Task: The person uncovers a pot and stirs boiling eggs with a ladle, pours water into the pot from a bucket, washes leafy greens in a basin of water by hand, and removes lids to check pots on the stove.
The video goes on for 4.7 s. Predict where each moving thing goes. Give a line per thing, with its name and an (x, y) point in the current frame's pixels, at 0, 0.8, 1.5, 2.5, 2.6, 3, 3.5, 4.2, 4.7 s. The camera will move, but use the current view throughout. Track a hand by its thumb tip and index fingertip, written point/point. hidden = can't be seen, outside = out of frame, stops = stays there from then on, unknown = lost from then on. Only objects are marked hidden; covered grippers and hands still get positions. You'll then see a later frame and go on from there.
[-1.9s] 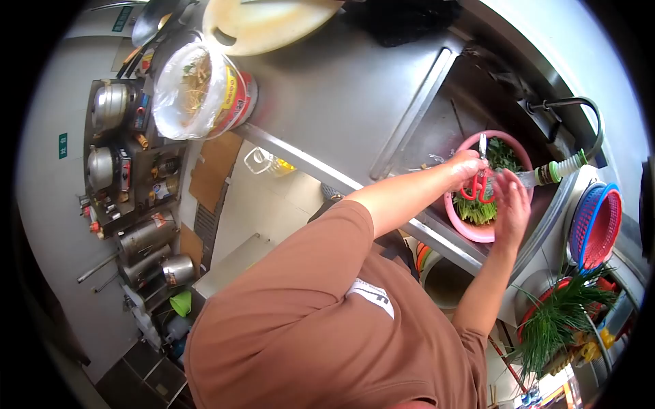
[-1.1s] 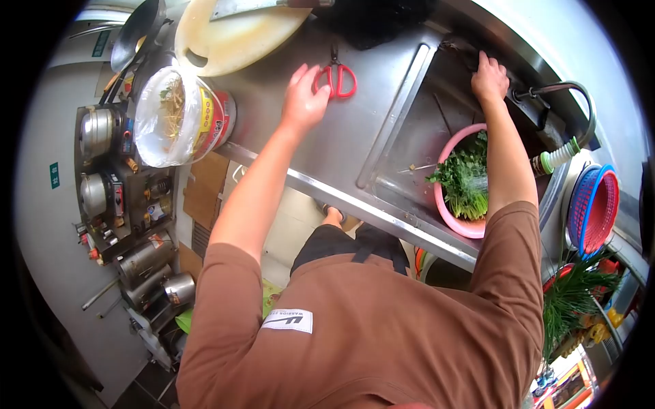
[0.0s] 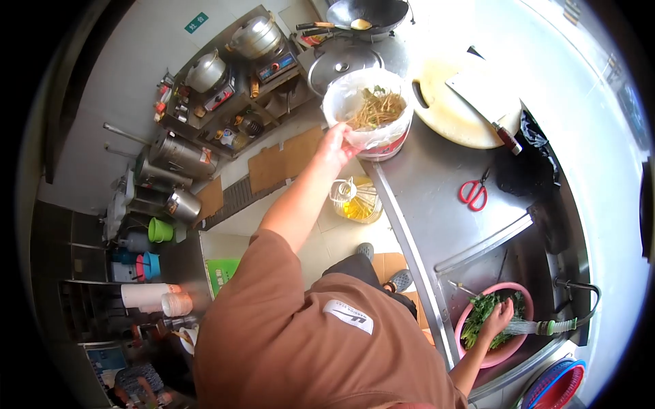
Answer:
plastic-lined bucket of vegetable scraps: (370, 113) (404, 33) (413, 51) stops
left hand: (349, 127)/(352, 127) (394, 37)/(396, 39) (371, 52)/(375, 58) (234, 216)/(236, 217) (229, 213)/(232, 215) (210, 175)/(212, 177) (206, 125)/(206, 128) (216, 97)/(215, 100) (219, 111)/(219, 115)
right hand: (501, 305)/(510, 299) (461, 338)/(469, 334) (496, 324)/(505, 319) (498, 300)/(507, 298) (482, 274)/(498, 269) (348, 112)/(353, 100) (264, 74)/(264, 68) (268, 108)/(275, 106) (284, 65)/(291, 68)

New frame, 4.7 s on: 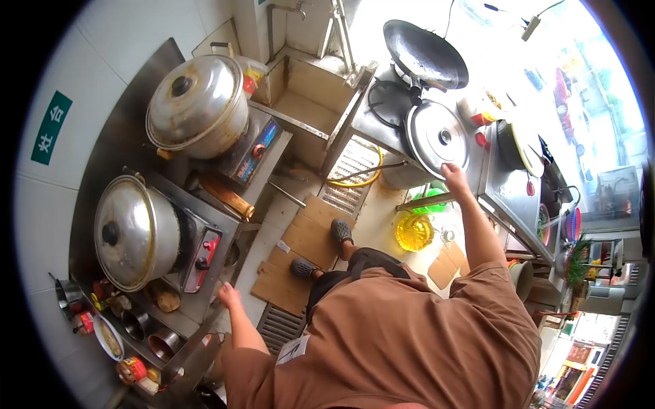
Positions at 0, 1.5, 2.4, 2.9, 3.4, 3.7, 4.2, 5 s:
long-handled metal spatula ladle: hidden (212, 197) (205, 193) (188, 181) (221, 203) (244, 204) (239, 181) (181, 185)
large aluminum pot lid with black knob: (124, 232) (124, 232) (124, 232) (124, 232) (121, 234) (124, 231) (104, 230) (86, 275)
left hand: (226, 281)/(231, 285) (295, 382)/(299, 384) (281, 376)/(282, 375) (266, 365)/(265, 366) (101, 242)/(97, 246) (107, 232)/(102, 241) (79, 248)/(86, 258) (77, 301)/(82, 297)
right hand: (442, 165)/(442, 164) (243, 215)/(243, 207) (229, 211)/(232, 208) (207, 194)/(216, 196) (278, 231)/(277, 230) (300, 237)/(301, 235) (296, 214)/(293, 199) (247, 204)/(238, 189)

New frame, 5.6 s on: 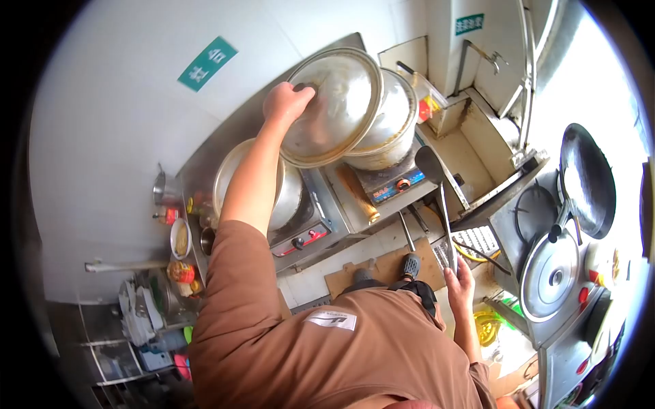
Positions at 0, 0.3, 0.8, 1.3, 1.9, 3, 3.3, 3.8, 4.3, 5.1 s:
long-handled metal spatula ladle: (442, 204) (461, 151) (296, 75) (296, 90) (307, 36) (366, 54) (475, 133) (468, 146) (264, 172) (246, 183)
large aluminum pot lid with black knob: (327, 106) (295, 112) (241, 198) (244, 212) (246, 216) (281, 161) (354, 105) (355, 103) (334, 113) (334, 113)
stained domed pot lid with black knob: (390, 110) (390, 110) (359, 111) (359, 110) (355, 83) (350, 106) hidden hidden hidden hidden
left hand: (309, 93)/(296, 98) (274, 99)/(266, 110) (212, 198)/(206, 203) (208, 216)/(201, 219) (208, 223)/(199, 226) (253, 154)/(239, 153) (349, 93)/(338, 95) (349, 96)/(338, 93) (314, 333)/(312, 334) (290, 349)/(293, 348)
right hand: (448, 271)/(454, 256) (463, 216)/(468, 213) (346, 94)/(352, 87) (342, 96)/(345, 90) (343, 58)/(349, 52) (397, 102)/(406, 103) (485, 193)/(483, 199) (484, 209)/(483, 205) (318, 179)/(305, 164) (238, 170)/(239, 167)

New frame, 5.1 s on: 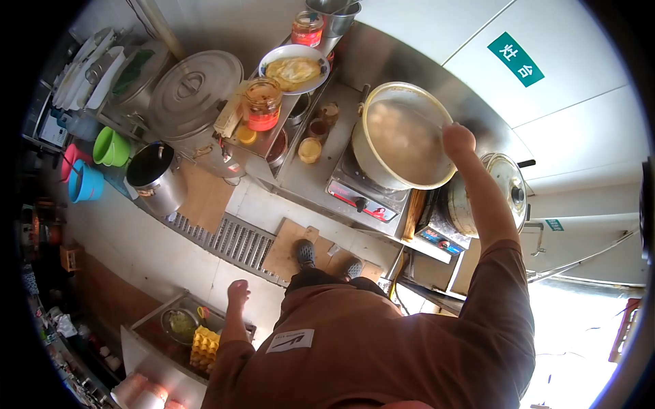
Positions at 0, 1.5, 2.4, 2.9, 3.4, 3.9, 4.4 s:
long-handled metal spatula ladle: (435, 145) (452, 166) (446, 163) (437, 123) (421, 120) (422, 128) (430, 149)
left hand: (246, 282)/(247, 282) (264, 285)/(265, 285) (260, 274)/(260, 277) (262, 285)/(263, 285) (266, 299)/(267, 298) (269, 288)/(270, 287) (269, 285)/(270, 285)
right hand: (450, 134)/(449, 132) (475, 171)/(474, 169) (483, 176)/(486, 177) (457, 130)/(452, 124) (441, 134)/(438, 129) (451, 147)/(447, 140) (458, 162)/(455, 161)

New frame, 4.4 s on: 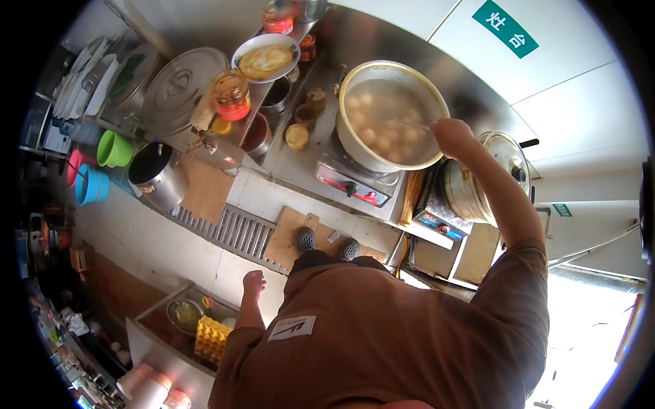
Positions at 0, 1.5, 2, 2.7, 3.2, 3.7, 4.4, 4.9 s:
long-handled metal spatula ladle: (412, 126) (437, 122) (442, 143) (439, 144) (425, 159) (400, 151) (428, 139) (420, 102)
right hand: (445, 139)/(442, 137) (451, 119)/(449, 113) (465, 135)/(463, 135) (469, 148)/(472, 147) (453, 163)/(461, 166) (420, 160)/(427, 167) (459, 159)/(466, 166) (439, 108)/(431, 100)

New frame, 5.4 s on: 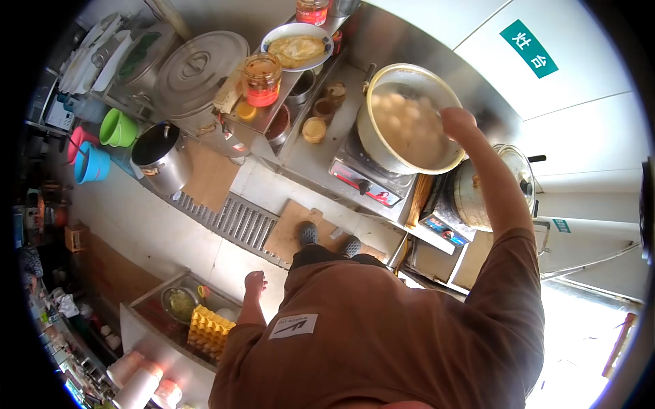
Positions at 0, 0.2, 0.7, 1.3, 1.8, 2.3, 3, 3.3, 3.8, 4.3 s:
long-handled metal spatula ladle: (434, 111) (435, 115) (437, 130) (437, 142) (435, 159) (415, 157) (437, 157) (458, 156) (482, 164) (514, 210)
left hand: (263, 273)/(263, 273) (264, 260)/(265, 261) (261, 259)/(262, 260) (260, 254)/(261, 256) (259, 250)/(259, 252) (255, 253)/(256, 254) (257, 249)/(258, 250) (260, 246)/(261, 248) (272, 252)/(272, 255) (316, 252)/(311, 252)
right hand: (450, 125)/(447, 122) (454, 131)/(452, 129) (463, 146)/(458, 143) (469, 169)/(470, 168) (457, 179)/(460, 184) (439, 170)/(444, 179) (458, 187)/(455, 192) (469, 208)/(466, 201) (481, 225)/(491, 206) (500, 264)/(497, 251)

